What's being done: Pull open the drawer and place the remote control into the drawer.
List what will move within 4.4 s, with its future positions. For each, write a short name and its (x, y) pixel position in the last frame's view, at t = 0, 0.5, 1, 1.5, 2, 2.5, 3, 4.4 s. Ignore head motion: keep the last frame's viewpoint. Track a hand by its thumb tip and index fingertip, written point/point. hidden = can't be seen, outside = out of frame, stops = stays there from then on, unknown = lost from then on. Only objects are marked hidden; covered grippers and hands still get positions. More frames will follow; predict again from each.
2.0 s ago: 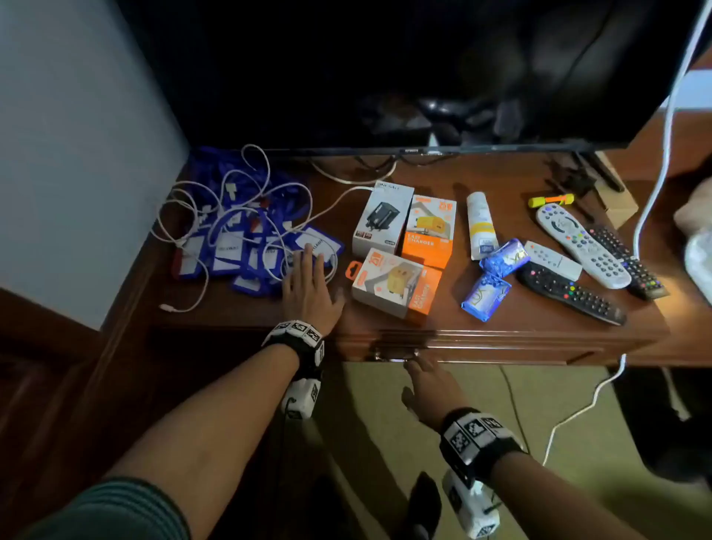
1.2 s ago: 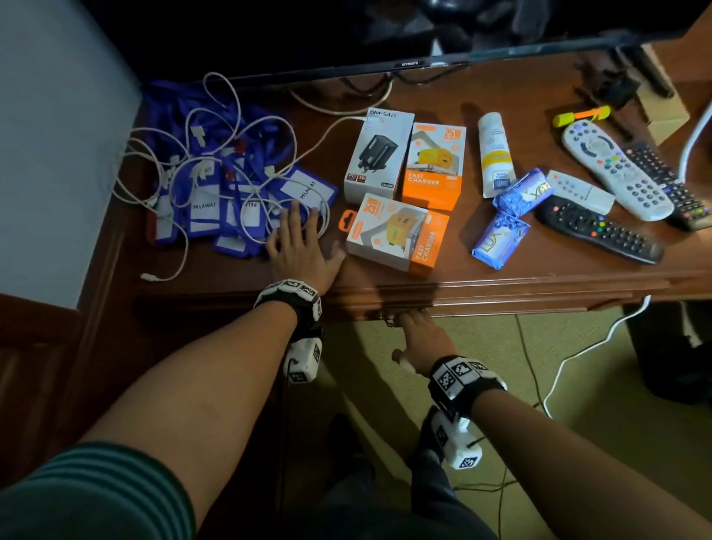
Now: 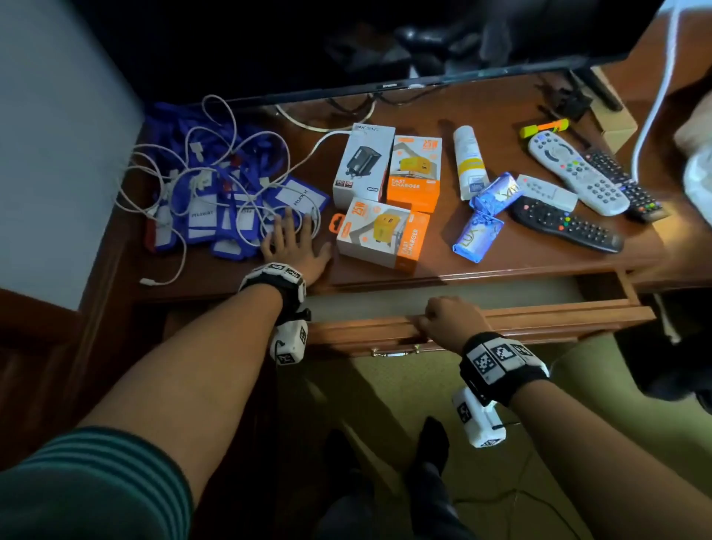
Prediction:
wooden drawer: (406, 315) (392, 364) (369, 380) stops
large white remote control: (577, 173) (577, 173) (577, 173) (577, 173) (577, 173) (578, 170) (582, 176) (588, 344)
rectangular black remote control: (624, 185) (624, 185) (624, 185) (624, 185) (627, 182) (627, 197) (652, 225) (611, 370)
left hand: (327, 243)/(304, 213) (327, 244)/(304, 215) (325, 251)/(308, 222) (447, 262)/(439, 247) (628, 221)/(615, 191) (628, 206)/(611, 188) (623, 206)/(596, 180) (584, 395)/(582, 354)
right hand: (414, 315)/(429, 317) (429, 406)/(456, 421) (453, 409)/(464, 422) (554, 302)/(560, 316) (643, 227)/(643, 204) (644, 236)/(642, 213) (659, 258)/(688, 244) (596, 365)/(600, 370)

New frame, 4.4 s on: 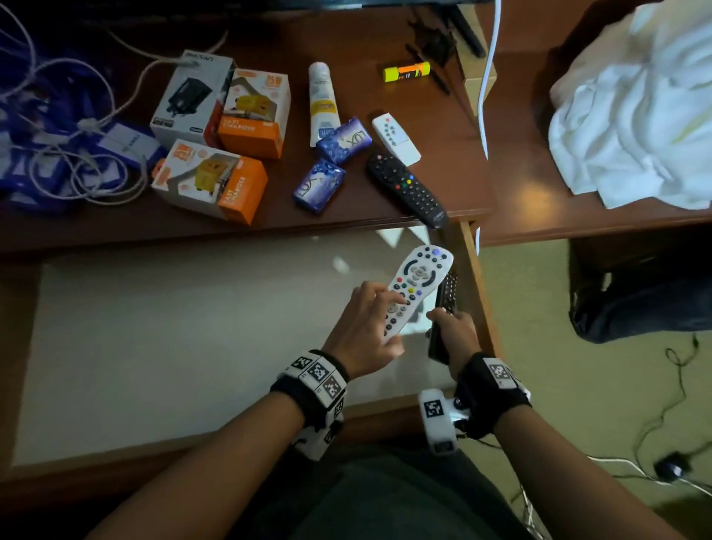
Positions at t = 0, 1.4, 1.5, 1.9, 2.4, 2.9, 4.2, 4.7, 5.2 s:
large white remote control: (409, 292) (400, 334) (402, 334) (402, 334) (421, 334) (434, 335) stops
rectangular black remote control: (444, 315) (435, 323) (436, 324) (442, 330) (459, 354) (464, 355) (476, 330) stops
rounded black remote control: (407, 190) (407, 190) (407, 190) (407, 190) (407, 190) (407, 190) (416, 196) (431, 209) (440, 277)
small white remote control: (396, 139) (396, 139) (396, 139) (396, 139) (396, 139) (396, 139) (396, 139) (416, 126) (397, 275)
left hand: (398, 339)/(399, 301) (398, 336)/(388, 293) (398, 343)/(397, 289) (401, 344)/(394, 292) (423, 348)/(410, 304) (427, 350)/(426, 321) (426, 120)/(401, 102) (427, 113)/(414, 93) (411, 273)/(400, 240)
right hand: (425, 311)/(437, 316) (426, 324)/(433, 294) (425, 320)/(424, 284) (435, 325)/(421, 290) (441, 321)/(435, 302) (438, 312)/(435, 306) (418, 221)/(421, 190) (432, 234)/(441, 208) (419, 277)/(431, 264)

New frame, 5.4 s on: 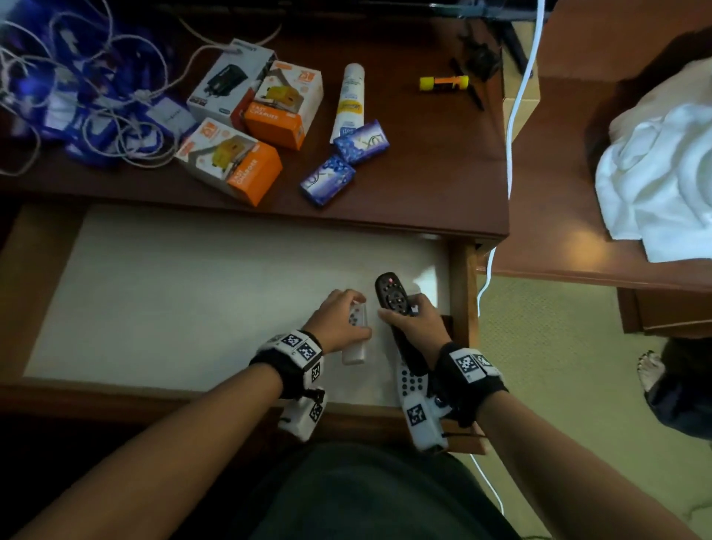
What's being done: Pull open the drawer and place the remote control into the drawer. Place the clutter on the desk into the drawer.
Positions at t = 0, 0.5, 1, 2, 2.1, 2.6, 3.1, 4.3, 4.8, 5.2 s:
rounded black remote control: (402, 321) (378, 353) stops
small white remote control: (356, 332) (342, 363) (351, 361) (357, 370) stops
yellow and orange glue stick: (444, 82) (444, 82) (444, 82) (444, 82) (444, 82) (444, 82) (444, 82) (445, 79) (440, 88) (415, 94)
black plug adapter: (482, 61) (482, 61) (482, 61) (482, 61) (482, 61) (482, 61) (482, 61) (480, 52) (478, 66) (488, 79)
left hand: (370, 332)/(364, 300) (356, 359)/(350, 327) (357, 351)/(354, 316) (365, 369)/(355, 335) (366, 375)/(356, 339) (364, 371)/(356, 336) (337, 397)/(341, 366) (426, 79)/(440, 58) (431, 95)/(421, 90) (412, 108)/(399, 99)
right hand: (376, 309)/(397, 305) (358, 356)/(380, 333) (373, 353)/(387, 342) (383, 343)/(372, 329) (387, 350)/(372, 334) (435, 376)/(434, 357) (375, 397)/(386, 397) (462, 73)/(475, 49) (466, 87)/(474, 60) (478, 100)/(481, 93)

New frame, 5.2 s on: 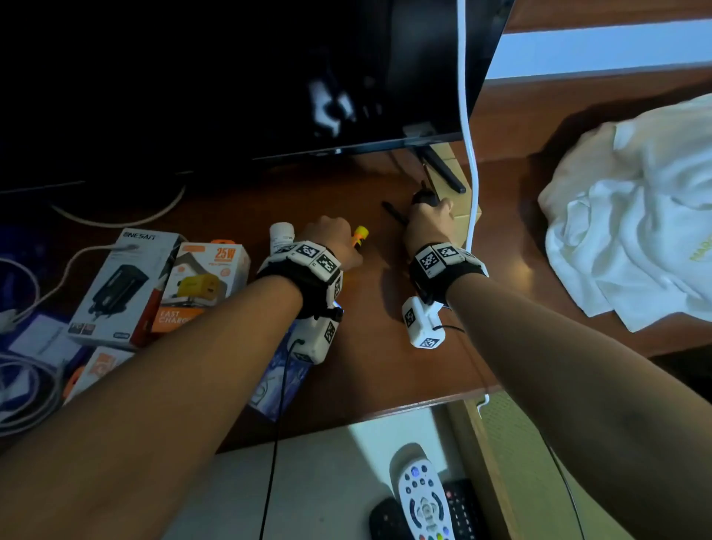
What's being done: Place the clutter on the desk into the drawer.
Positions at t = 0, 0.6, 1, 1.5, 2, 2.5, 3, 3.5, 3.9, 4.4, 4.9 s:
yellow and orange glue stick: (356, 239) (394, 326) outside outside (411, 484) (412, 474) (452, 520) (511, 523) outside stops
black plug adapter: (424, 200) (434, 289) (452, 451) (442, 482) (429, 410) (430, 416) (433, 422) (433, 422) (429, 418) (400, 423) (387, 430)
black pen: (398, 216) (418, 299) (438, 442) (421, 474) (410, 421) (410, 428) (430, 458) (458, 500) (458, 500) (458, 500) (426, 463)
left hand: (357, 257)/(341, 255) (404, 303)/(383, 284) (415, 510)/(401, 495) (410, 504)/(396, 506) (394, 450)/(381, 460) (393, 443)/(381, 449) (403, 427)/(399, 451) (456, 426)/(443, 429) (426, 433)/(420, 405) (411, 423)/(402, 417) (401, 437)/(386, 435)
right hand: (423, 228)/(422, 217) (433, 327)/(432, 300) (451, 498)/(455, 484) (435, 516)/(440, 510) (416, 443)/(421, 426) (423, 457)/(423, 447) (419, 470)/(417, 462) (474, 467)/(482, 448) (478, 466)/(484, 461) stops

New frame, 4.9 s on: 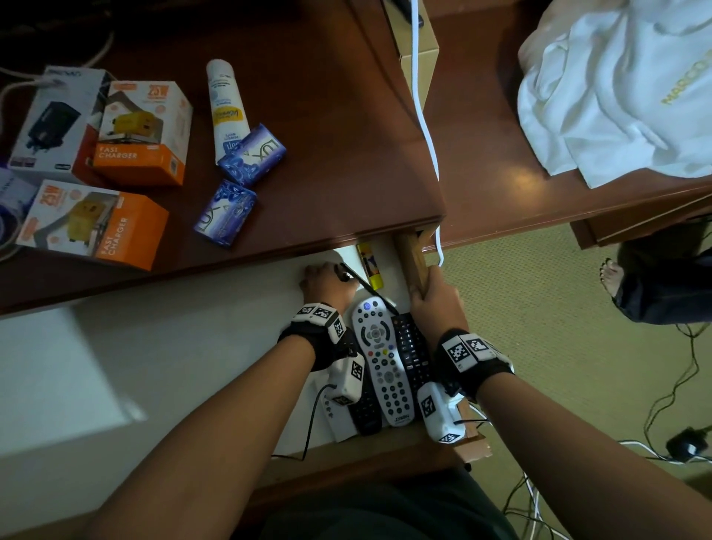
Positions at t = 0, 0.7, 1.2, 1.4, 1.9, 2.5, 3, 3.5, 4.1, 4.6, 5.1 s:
black plug adapter: (342, 273) (373, 249) (375, 252) (376, 264) stops
black pen: (370, 289) (389, 285) (390, 280) stops
blue Lux soap bar: (251, 155) (251, 155) (251, 155) (251, 155) (251, 155) (251, 155) (251, 155) (249, 155) (259, 189) (280, 356) (287, 416)
blue Lux soap bar: (226, 213) (226, 213) (226, 213) (226, 213) (226, 213) (226, 213) (226, 213) (229, 204) (222, 231) (228, 371) (242, 414)
left hand: (355, 280)/(343, 281) (393, 253)/(373, 266) (384, 292)/(381, 244) (387, 302)/(399, 266) (376, 324)/(377, 305) (224, 407)/(233, 403) (167, 322)/(175, 316) (243, 229)/(214, 185) (234, 248)/(205, 215) (241, 376)/(218, 342) (253, 410)/(238, 383)
right hand: (416, 288)/(421, 285) (419, 288)/(424, 283) (418, 293)/(422, 286) (419, 292)/(423, 286) (426, 333)/(433, 325) (371, 423)/(385, 408) (236, 312)/(251, 286) (264, 188)/(251, 149) (261, 208)/(254, 169) (271, 373)/(292, 360) (280, 430)/(287, 408)

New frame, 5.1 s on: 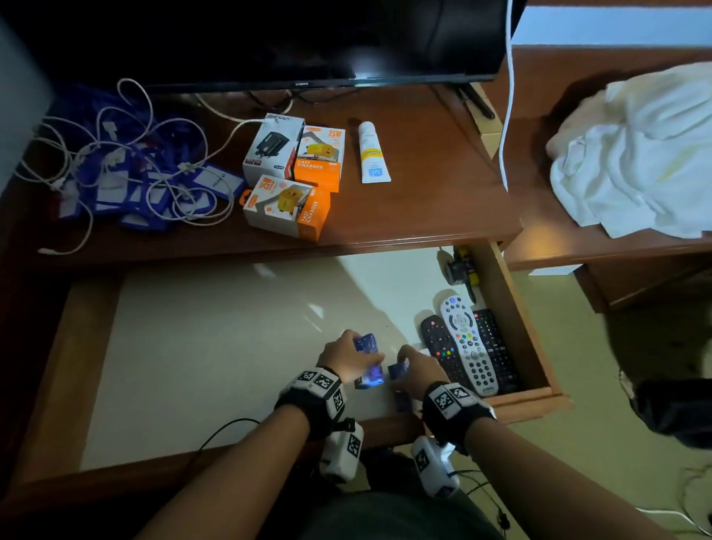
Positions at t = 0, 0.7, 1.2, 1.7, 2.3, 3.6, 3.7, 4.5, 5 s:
blue Lux soap bar: (399, 371) (405, 385) (405, 385) (409, 387) (408, 389) (398, 395) stops
blue Lux soap bar: (368, 361) (384, 341) (390, 337) (393, 344) stops
white tube with yellow band: (372, 153) (372, 153) (372, 153) (372, 153) (372, 153) (370, 151) (371, 154) (414, 230) (405, 321)
orange and white charger box: (319, 157) (319, 157) (319, 157) (319, 157) (319, 157) (319, 157) (321, 157) (376, 190) (376, 271)
left hand: (382, 355)/(360, 341) (399, 338)/(371, 327) (393, 342)/(374, 327) (402, 377)/(396, 375) (405, 375)/(399, 377) (340, 184)/(316, 153) (345, 181)/(321, 149) (395, 214)/(365, 184) (391, 306)/(358, 269)
right hand: (394, 381)/(398, 365) (413, 354)/(410, 349) (406, 335)/(402, 320) (413, 339)/(397, 335) (409, 339)/(393, 326) (358, 177)/(360, 158) (361, 179)/(362, 162) (417, 263)/(427, 235) (389, 307)/(392, 319)

